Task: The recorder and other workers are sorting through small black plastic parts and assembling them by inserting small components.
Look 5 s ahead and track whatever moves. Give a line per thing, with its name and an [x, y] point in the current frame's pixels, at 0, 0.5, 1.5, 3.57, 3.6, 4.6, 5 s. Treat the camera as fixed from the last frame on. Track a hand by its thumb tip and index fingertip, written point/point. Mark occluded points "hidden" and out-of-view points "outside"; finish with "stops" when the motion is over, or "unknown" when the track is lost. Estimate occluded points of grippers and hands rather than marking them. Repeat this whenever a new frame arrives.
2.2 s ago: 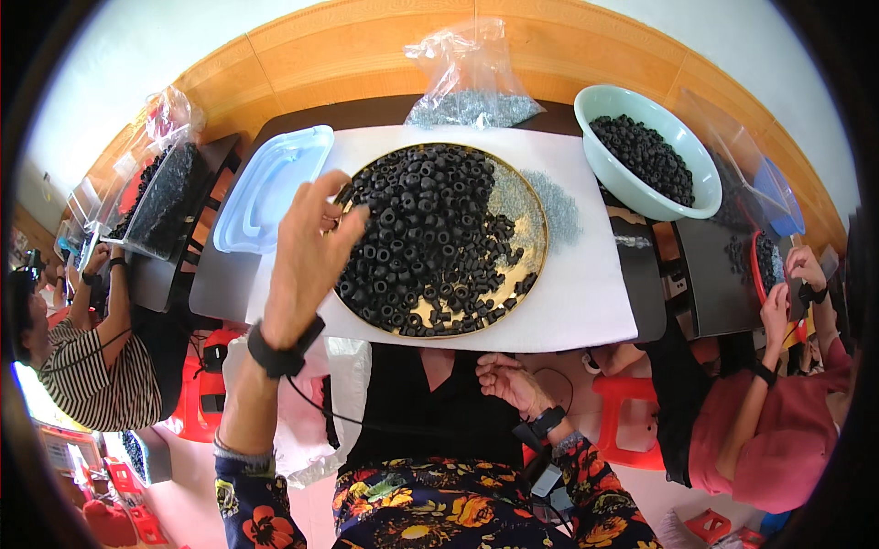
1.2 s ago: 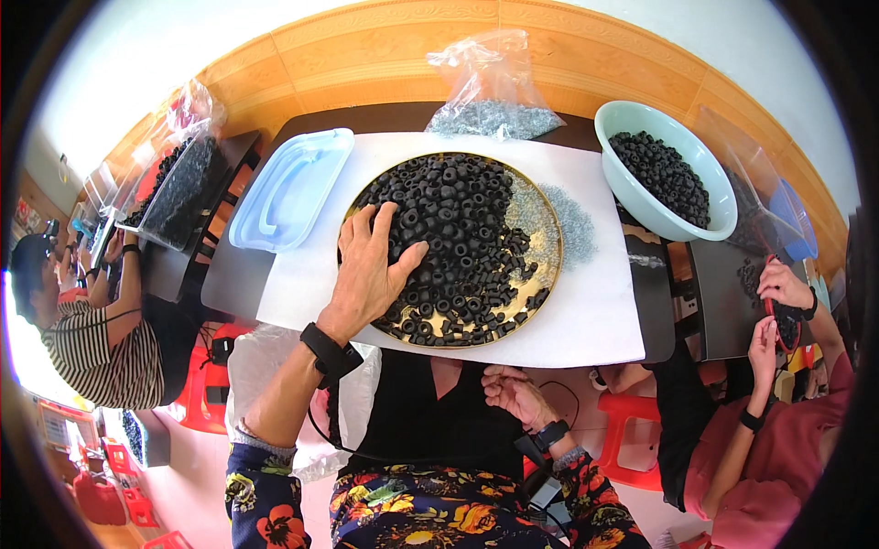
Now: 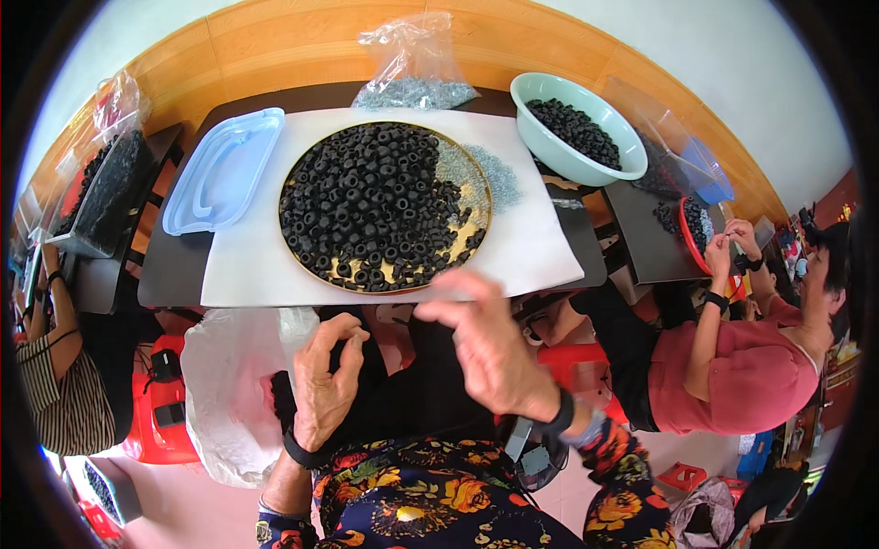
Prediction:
left hand: [351, 337]/[355, 325] [431, 349]/[417, 302] [493, 386]/[500, 352] [432, 318]/[432, 278] [432, 317]/[432, 277] [471, 341]/[479, 322] [470, 345]/[478, 322]
right hand: [463, 339]/[428, 312] [533, 259]/[525, 224] [524, 273]/[515, 236] [492, 186]/[467, 174] [501, 186]/[476, 174] [479, 227]/[455, 219] [474, 207]/[459, 208]

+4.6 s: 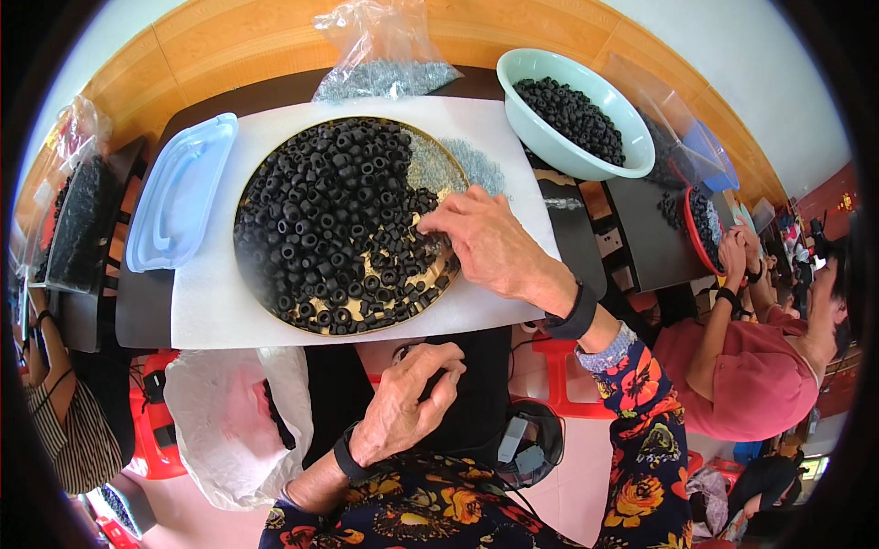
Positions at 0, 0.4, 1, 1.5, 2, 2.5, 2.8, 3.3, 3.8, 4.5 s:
black plastic barrel shell: hidden hidden hidden hidden [399, 225] [393, 289] [388, 293] [402, 304] [400, 307] [406, 296]
left hand: [450, 375]/[458, 356] [449, 379]/[457, 356] [444, 371]/[452, 353] [431, 364]/[436, 346] [394, 331]/[404, 313] [368, 280]/[385, 268] [383, 303]/[383, 269] [398, 316]/[398, 282] [396, 318]/[398, 296] [396, 307]/[406, 286]
right hand: [457, 240]/[430, 233] [452, 215]/[435, 216] [444, 208]/[440, 208] [411, 203]/[399, 193] [407, 234]/[403, 219] [407, 292]/[392, 273] [427, 292]/[416, 268] [411, 316]/[412, 289] [442, 247]/[442, 237] [440, 228]/[432, 220]

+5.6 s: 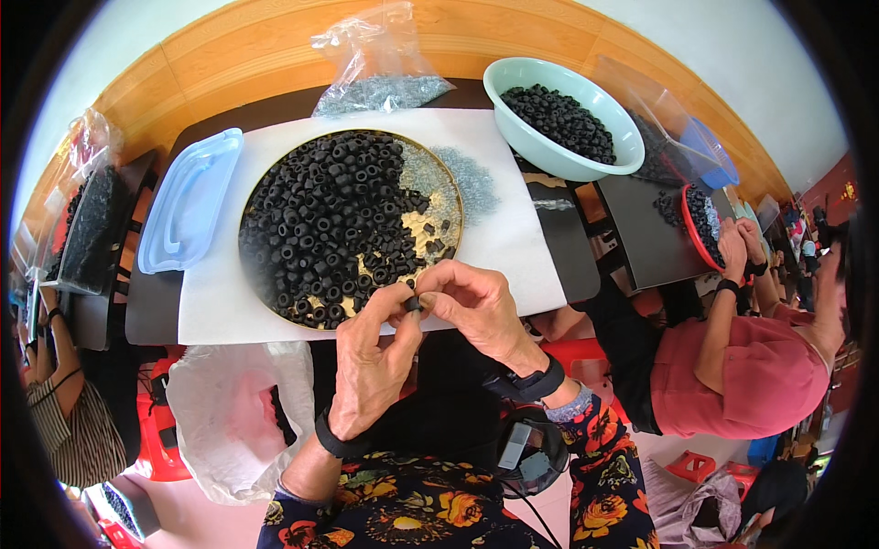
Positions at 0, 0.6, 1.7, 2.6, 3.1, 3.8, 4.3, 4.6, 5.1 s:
black plastic barrel shell: [412, 303] [391, 301] [413, 302] [414, 308] [425, 311] [448, 322] [461, 320] [461, 326] [459, 328]
small black plastic plunger: hidden [434, 229] [427, 296] [425, 306] [429, 303] hidden hidden hidden hidden
left hand: [411, 312]/[411, 294] [389, 310]/[394, 296] [407, 311]/[419, 291] [413, 317]/[424, 300] [415, 315]/[433, 303] [442, 330]/[446, 322] [448, 322]/[460, 313] stops
right hand: [425, 296]/[417, 290] [442, 231]/[433, 222] [436, 290]/[422, 288] [434, 303]/[420, 287] [446, 322]/[426, 291] [448, 328]/[450, 300] [458, 326]/[464, 298] [452, 333]/[459, 303] [450, 335]/[462, 302]

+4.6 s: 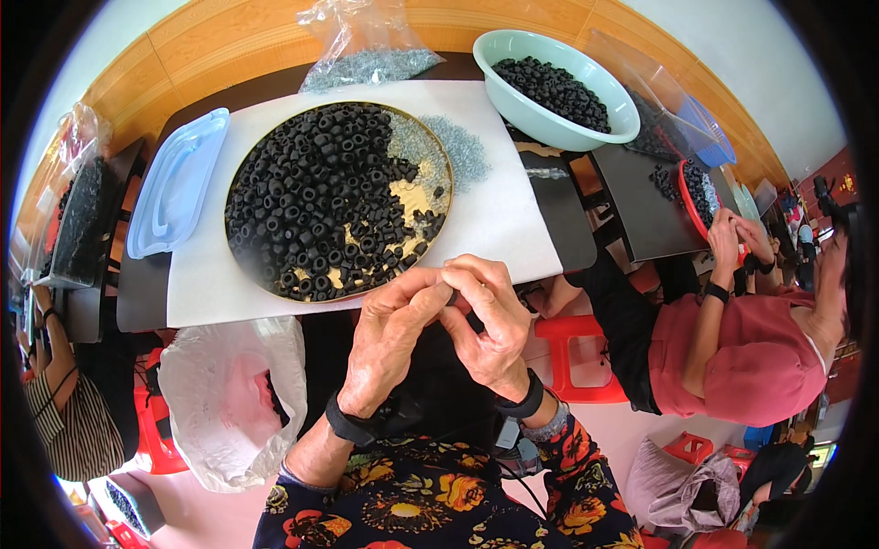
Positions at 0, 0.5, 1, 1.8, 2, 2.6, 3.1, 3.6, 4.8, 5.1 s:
black plastic barrel shell: [452, 295] [449, 297] [454, 292] [421, 237] [417, 232] [412, 229] [411, 231] [412, 237] stops
small black plastic plunger: hidden hidden hidden hidden hidden hidden [445, 200] [422, 236] hidden hidden
left hand: [439, 289]/[457, 284] [437, 289]/[454, 288] [437, 291]/[455, 290] [400, 228]/[427, 226] [403, 226]/[430, 224] [400, 232]/[419, 215] [402, 232]/[417, 216] [405, 245]/[413, 224] [412, 249]/[413, 221] [410, 251]/[412, 226]
right hand: [442, 303]/[448, 270] [441, 306]/[451, 269] [452, 299]/[458, 264] [420, 250]/[410, 212] [417, 244]/[406, 206] [425, 236]/[421, 209] [446, 205]/[438, 193] [430, 238]/[424, 223] [435, 241]/[428, 223] [435, 244]/[429, 227]

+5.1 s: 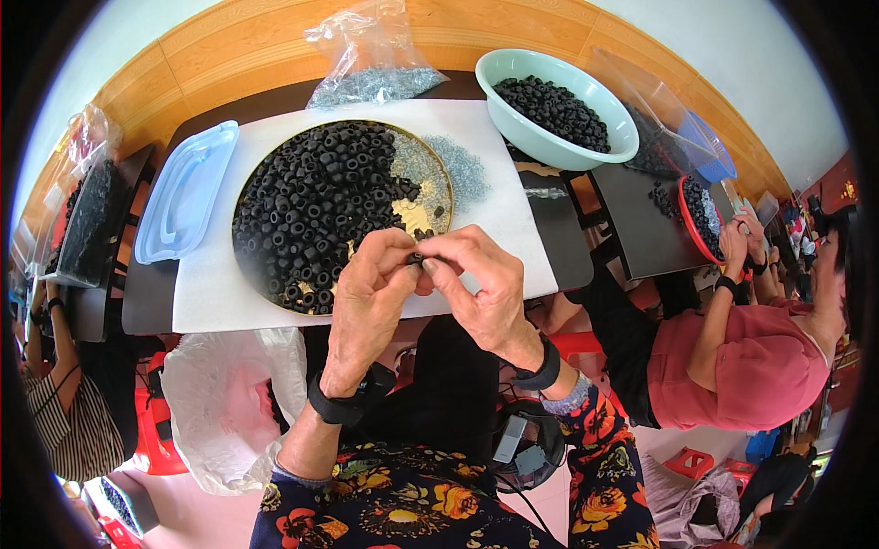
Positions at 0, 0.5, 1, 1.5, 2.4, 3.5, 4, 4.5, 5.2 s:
black plastic barrel shell: [413, 259] [420, 263] [441, 273] [445, 274] [462, 288] [462, 293] [461, 293] [463, 288] [464, 295]
left hand: [410, 268]/[412, 244] [416, 274]/[427, 253] [435, 280]/[444, 260] [438, 282]/[444, 259] [449, 291]/[452, 270] [447, 288]/[463, 284] [449, 283]/[463, 284] [449, 280]/[464, 283] [447, 293]/[466, 309]
right hand: [434, 262]/[428, 246] [457, 259]/[443, 243] [472, 271]/[454, 257] [462, 269]/[459, 253] [459, 303]/[466, 265] [454, 300]/[462, 272] [453, 300]/[460, 270] [453, 298]/[463, 265] [462, 299]/[468, 276]

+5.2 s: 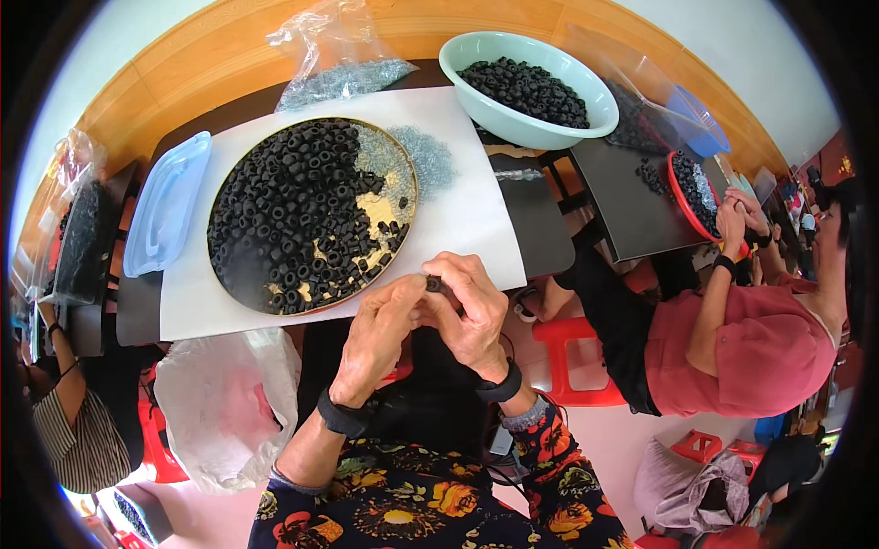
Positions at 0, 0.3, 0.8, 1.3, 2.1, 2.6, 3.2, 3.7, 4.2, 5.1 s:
black plastic barrel shell: [434, 284] [433, 280] [435, 283] [437, 280] [439, 295] [442, 303] [451, 333] [410, 348] [426, 340] [422, 331]
left hand: [415, 283]/[437, 298] [411, 283]/[437, 288] [421, 282]/[439, 293] [417, 284]/[443, 303] [426, 297]/[439, 300] [438, 313]/[449, 295] [438, 334]/[457, 311] [443, 362]/[428, 327] [428, 357]/[435, 324] [415, 340]/[432, 318]
right hand: [434, 288]/[435, 264] [429, 288]/[429, 261] [425, 292]/[427, 264] [432, 289]/[435, 261] [437, 308]/[435, 279] [449, 307]/[445, 294] [455, 335]/[436, 314] [414, 358]/[399, 340] [441, 339]/[415, 330] [432, 334]/[409, 314]

